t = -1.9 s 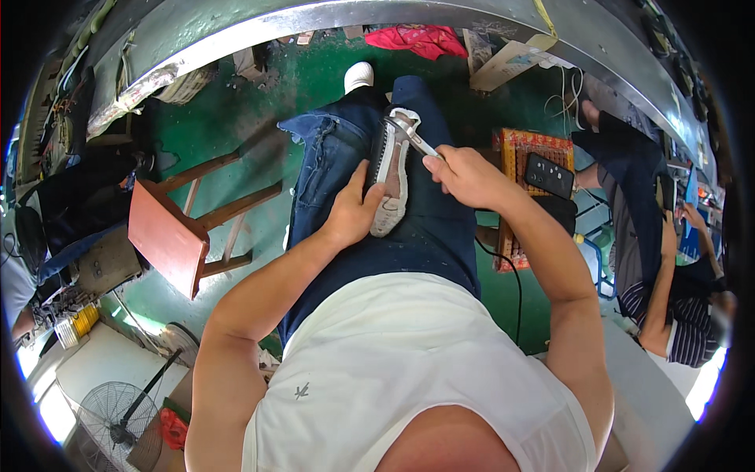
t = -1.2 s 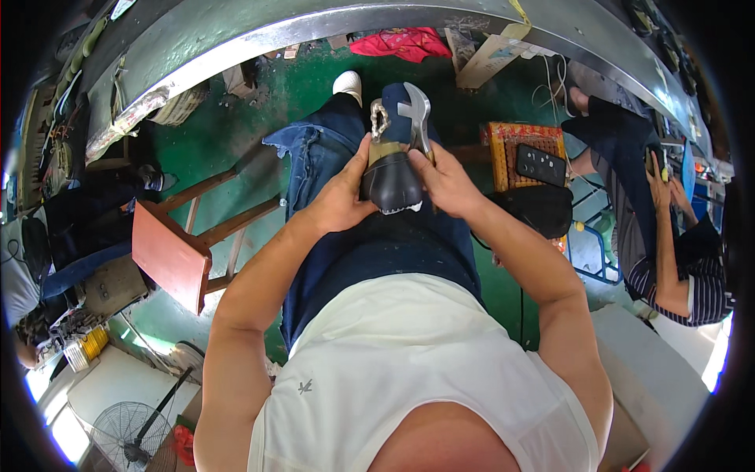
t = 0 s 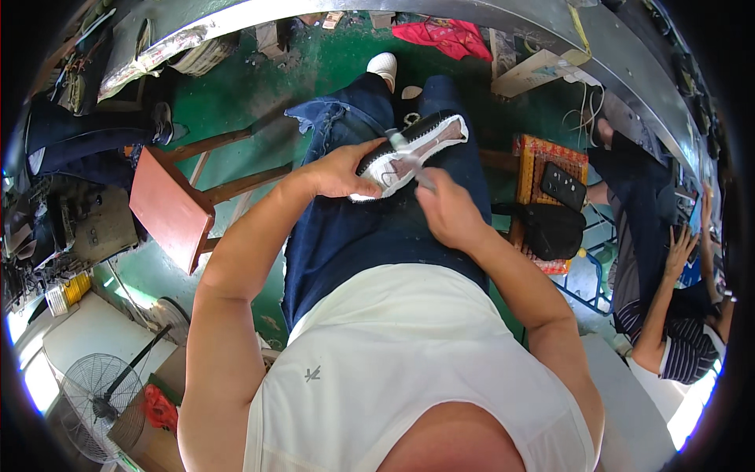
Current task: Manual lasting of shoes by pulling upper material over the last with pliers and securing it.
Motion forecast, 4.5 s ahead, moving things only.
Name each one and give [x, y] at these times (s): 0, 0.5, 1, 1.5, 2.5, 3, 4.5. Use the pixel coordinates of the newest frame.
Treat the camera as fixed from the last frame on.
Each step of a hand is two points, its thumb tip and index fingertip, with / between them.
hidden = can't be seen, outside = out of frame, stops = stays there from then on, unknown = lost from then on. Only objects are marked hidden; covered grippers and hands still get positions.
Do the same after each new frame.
metal lasting pliers: [413, 165] [497, 138] [596, 43] hidden [625, 10] hidden [478, 141]
black and olive shoe on a last: [410, 153] [415, 143] outside outside outside hidden hidden
left hand: [379, 196]/[384, 143] [388, 183]/[387, 138] outside outside unknown
right hand: [422, 193]/[425, 178] [485, 156]/[469, 162] [607, 67]/[545, 51] outside [616, 6]/[628, 15] unknown

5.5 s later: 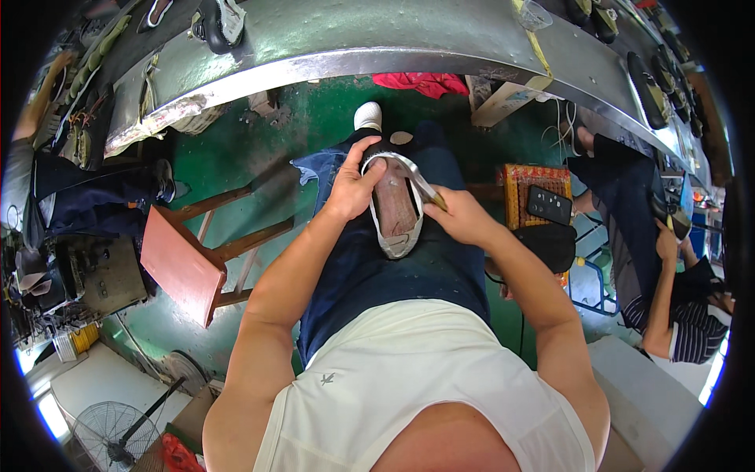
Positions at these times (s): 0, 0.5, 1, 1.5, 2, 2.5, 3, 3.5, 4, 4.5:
metal lasting pliers: [425, 189] [455, 222] [482, 253] [465, 256] [446, 259] [446, 259] [445, 258] [445, 234] [429, 245] [435, 238]
black and olive shoe on a last: [395, 203] [434, 232] [427, 247] [420, 236] [431, 176] [414, 166] [406, 168] [416, 223] stops
left hand: [383, 164]/[377, 137] [424, 246]/[434, 198] [412, 195]/[431, 211] [406, 170]/[422, 196] [421, 175]/[413, 123] [413, 172]/[406, 119] [411, 168]/[387, 128] [394, 230]/[404, 204] [410, 262]/[388, 210] [415, 252]/[392, 212]
right hand: [428, 210]/[427, 196] [443, 205]/[423, 219] [436, 221]/[425, 238] [434, 233]/[435, 242] [427, 178]/[428, 123] [418, 154]/[415, 122] [462, 282]/[462, 250] [451, 260]/[458, 259] [451, 253]/[449, 242] [458, 258]/[462, 244]

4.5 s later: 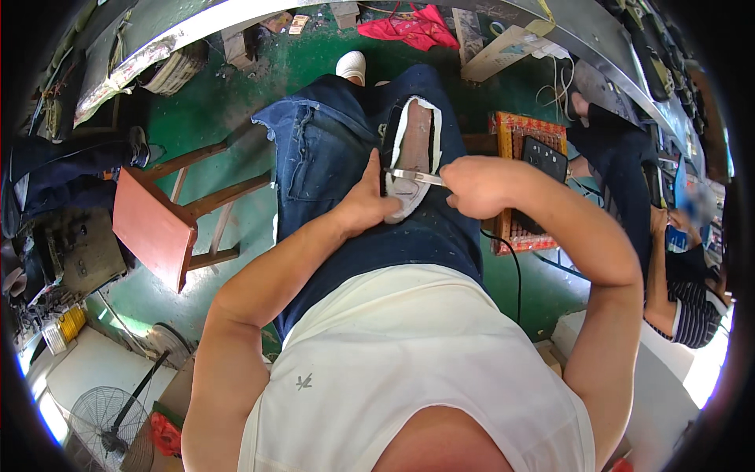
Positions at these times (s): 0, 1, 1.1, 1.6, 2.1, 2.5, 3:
metal lasting pliers: [425, 178] [426, 144] [435, 147] [419, 117] [437, 158] [481, 162] [443, 167]
black and olive shoe on a last: [409, 157] [397, 143] [402, 144] [398, 147] [399, 146] [398, 126] [404, 161]
left hand: [402, 195]/[376, 153] [378, 157]/[371, 132] [388, 163]/[385, 132] [391, 168]/[399, 141] [383, 184]/[377, 131] [424, 89]/[424, 49] [384, 154]/[381, 150]
right hand: [451, 201]/[455, 187] [443, 162]/[448, 149] [448, 160]/[456, 151] [428, 130]/[441, 139] [443, 175]/[451, 190] [475, 178]/[468, 176] [461, 195]/[459, 188]

